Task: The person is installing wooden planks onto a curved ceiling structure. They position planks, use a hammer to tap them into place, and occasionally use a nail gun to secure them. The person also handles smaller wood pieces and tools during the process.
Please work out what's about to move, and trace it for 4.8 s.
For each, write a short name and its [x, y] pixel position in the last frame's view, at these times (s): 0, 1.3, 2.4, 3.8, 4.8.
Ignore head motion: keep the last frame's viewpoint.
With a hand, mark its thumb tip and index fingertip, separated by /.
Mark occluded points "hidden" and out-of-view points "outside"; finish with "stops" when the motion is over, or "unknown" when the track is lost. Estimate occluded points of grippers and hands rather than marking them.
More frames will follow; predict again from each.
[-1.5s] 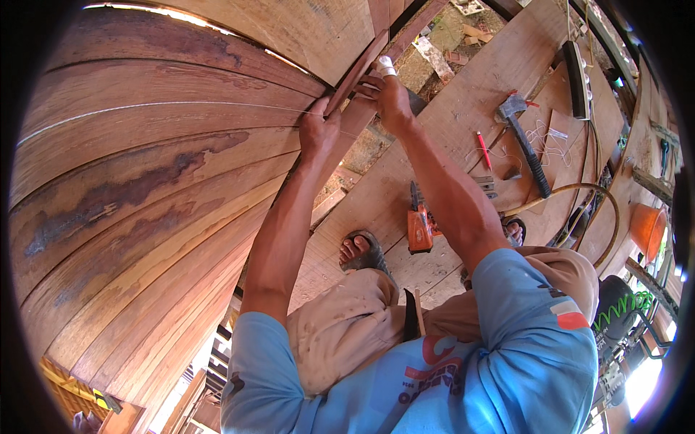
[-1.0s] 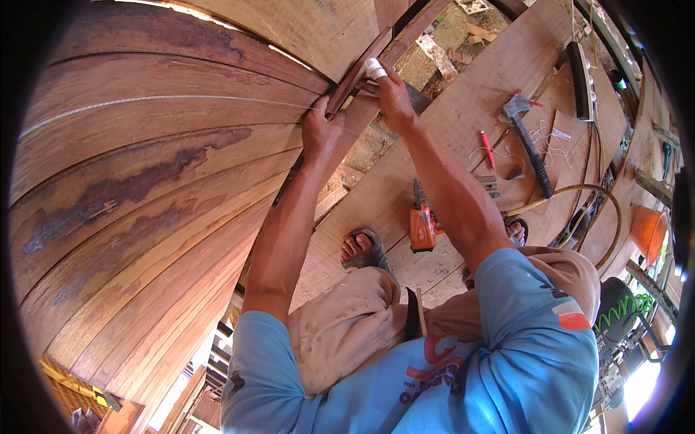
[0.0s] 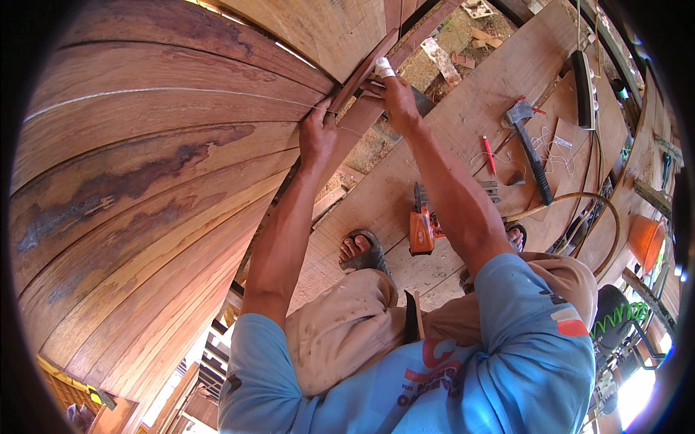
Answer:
short reddish-brown wood block: [362, 71] [364, 68] [356, 56] hidden hidden
right hand: [381, 65]/[371, 68] [384, 63]/[372, 69] [379, 63]/[370, 52] unknown

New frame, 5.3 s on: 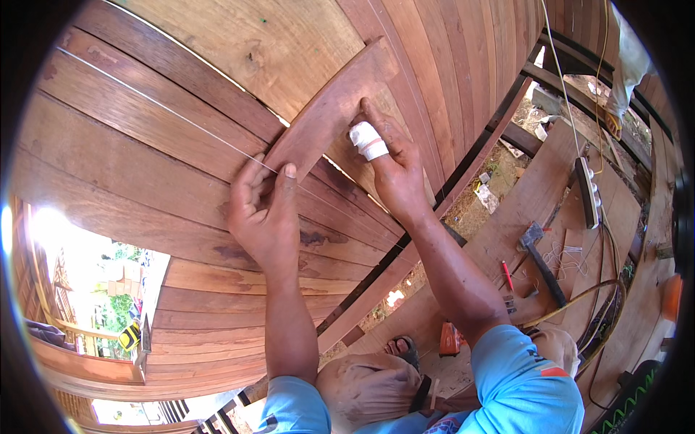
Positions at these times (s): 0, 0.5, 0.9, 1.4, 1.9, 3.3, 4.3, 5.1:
short reddish-brown wood block: [331, 110] [334, 109] [336, 109] [330, 111] [333, 112] [323, 95] [476, 9] [507, 35]
left hand: [287, 166]/[261, 155] [288, 163]/[265, 151] [289, 161]/[268, 148] [297, 161]/[256, 144] [300, 167]/[270, 153] [268, 175]/[267, 159] [320, 189]/[311, 179] [349, 195]/[342, 187]
right hand: [360, 139]/[364, 107] [357, 144]/[364, 107] [356, 144]/[366, 106] [359, 144]/[366, 106] [365, 146]/[367, 106] [350, 140]/[342, 106] [560, 44]/[511, 1] [589, 26]/outside

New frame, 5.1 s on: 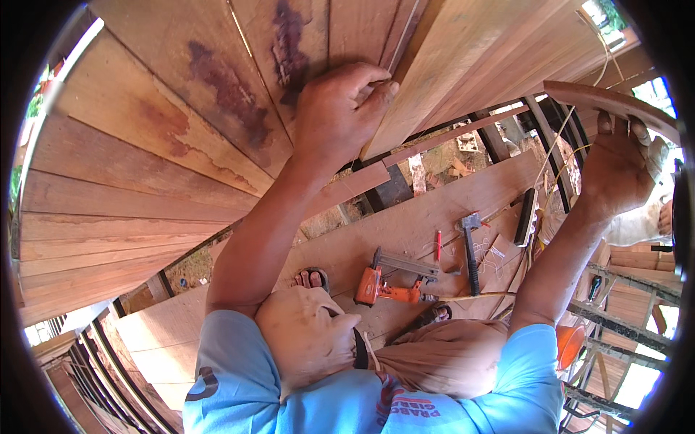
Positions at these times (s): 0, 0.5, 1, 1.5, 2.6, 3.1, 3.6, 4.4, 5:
short reddish-brown wood block: [614, 105] [486, 156] [405, 230] [416, 253] [431, 260] [429, 257] [430, 260] [427, 258] [432, 262]
left hand: [394, 88]/[386, 76] [359, 182]/[352, 171] [404, 241]/[399, 234] [393, 237]/[386, 234] [362, 201]/[355, 185] [381, 205]/[374, 192] [436, 242]/[431, 227] [401, 250]/[399, 235] [401, 246]/[396, 233]
right hand: [659, 160]/[653, 122] [509, 164]/[488, 161] [420, 228]/[407, 239] [420, 242]/[417, 255] [431, 257]/[437, 255] [434, 238]/[434, 236] [443, 236]/[439, 239] [448, 267]/[449, 261] [488, 258]/[485, 258]

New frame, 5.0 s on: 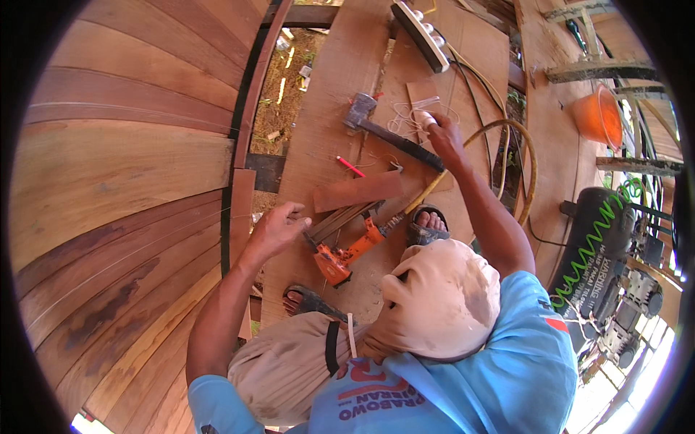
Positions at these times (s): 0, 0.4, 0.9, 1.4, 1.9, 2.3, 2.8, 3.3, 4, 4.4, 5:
short reddish-brown wood block: [357, 192] [340, 194] [351, 171] [316, 173] [302, 181] [289, 177] [296, 179] [324, 177] [327, 177] [325, 181] [322, 188]
thin tan board wound with string: [428, 122] [428, 122] [428, 122] [428, 122] [428, 122] [400, 132] [398, 133] [426, 115] [434, 104] [391, 134] [310, 164]
loose length of white string: [415, 114] [415, 114] [415, 114] [415, 114] [415, 114] [415, 114] [391, 123] [423, 99] [442, 78] [411, 105] [383, 141]
left hand: [308, 220]/[300, 207] [306, 211]/[298, 198] [308, 213]/[299, 200] [318, 188]/[318, 190] [307, 185]/[301, 184] [289, 186]/[280, 189] [292, 188]/[283, 194] [317, 186]/[307, 187] [323, 182]/[311, 170] [368, 164]/[366, 163] [299, 116]/[296, 125]
right hand: [419, 120]/[419, 120] [351, 188]/[354, 172] [357, 170]/[360, 169] [367, 143]/[360, 147] [427, 125]/[430, 128] [415, 127]/[417, 131] [413, 127]/[409, 136] [444, 102]/[432, 110] [476, 81]/[463, 83] [429, 113]/[416, 117] [341, 172]/[332, 130]

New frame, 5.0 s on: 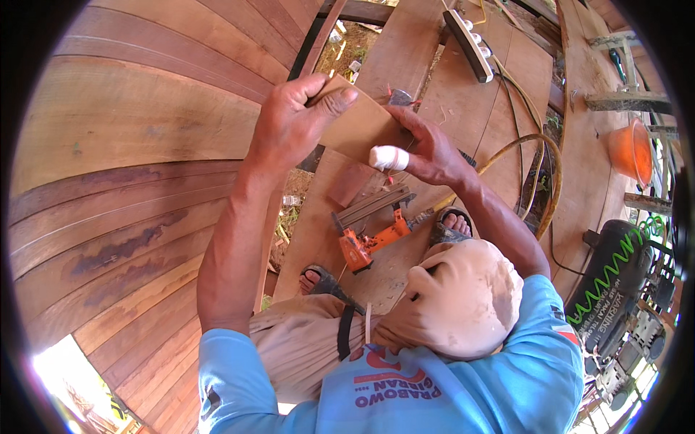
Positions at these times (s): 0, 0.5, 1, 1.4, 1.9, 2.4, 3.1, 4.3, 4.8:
thin tan board wound with string: [362, 123] [320, 124] [322, 124] [318, 74] [304, 115] [307, 102] [368, 21] outside [546, 33]
loose length of white string: [425, 131] [397, 157] [416, 143] [458, 101] [467, 111] [483, 96] [503, 118] [555, 106] [576, 154]
left hand: [352, 93]/[347, 103] [273, 66]/[282, 72] [258, 74]/[266, 78] [213, 70]/[223, 69] [216, 84]/[224, 81] [207, 71]/[215, 65] outside outside outside
right hand: [382, 153]/[378, 116] [412, 160]/[414, 162] [459, 122]/[455, 126] [510, 126]/[507, 121] [562, 129]/[560, 133] [589, 96]/[594, 96] [428, 107]/[424, 89] [617, 133]/[610, 128] [616, 179]/[612, 179]

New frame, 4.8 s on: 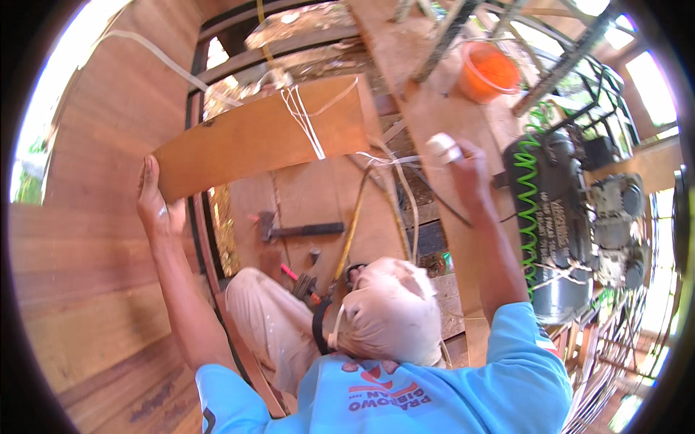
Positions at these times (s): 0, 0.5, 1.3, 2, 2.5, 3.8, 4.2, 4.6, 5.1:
thin tan board wound with string: [264, 133] [299, 119] [354, 63] [322, 156] hidden [193, 211] hidden hidden hidden
loose length of white string: [391, 161] [448, 133] [427, 109] [474, 203] hidden [241, 188] hidden hidden hidden
left hand: [151, 160]/[161, 151] [193, 141]/[204, 137] [228, 122]/[238, 117] [249, 144]/[258, 127] [206, 137]/[206, 113] [125, 213]/[132, 206] [144, 163]/[149, 166] [174, 99]/[171, 99] [127, 76]/[131, 65]
right hand: [436, 144]/[434, 148] [512, 132]/[508, 136] [454, 172]/[448, 175] [602, 187]/[593, 196] [632, 239]/[617, 249] [646, 289]/[648, 295] [636, 351]/[630, 353] [650, 327]/[647, 328] unknown

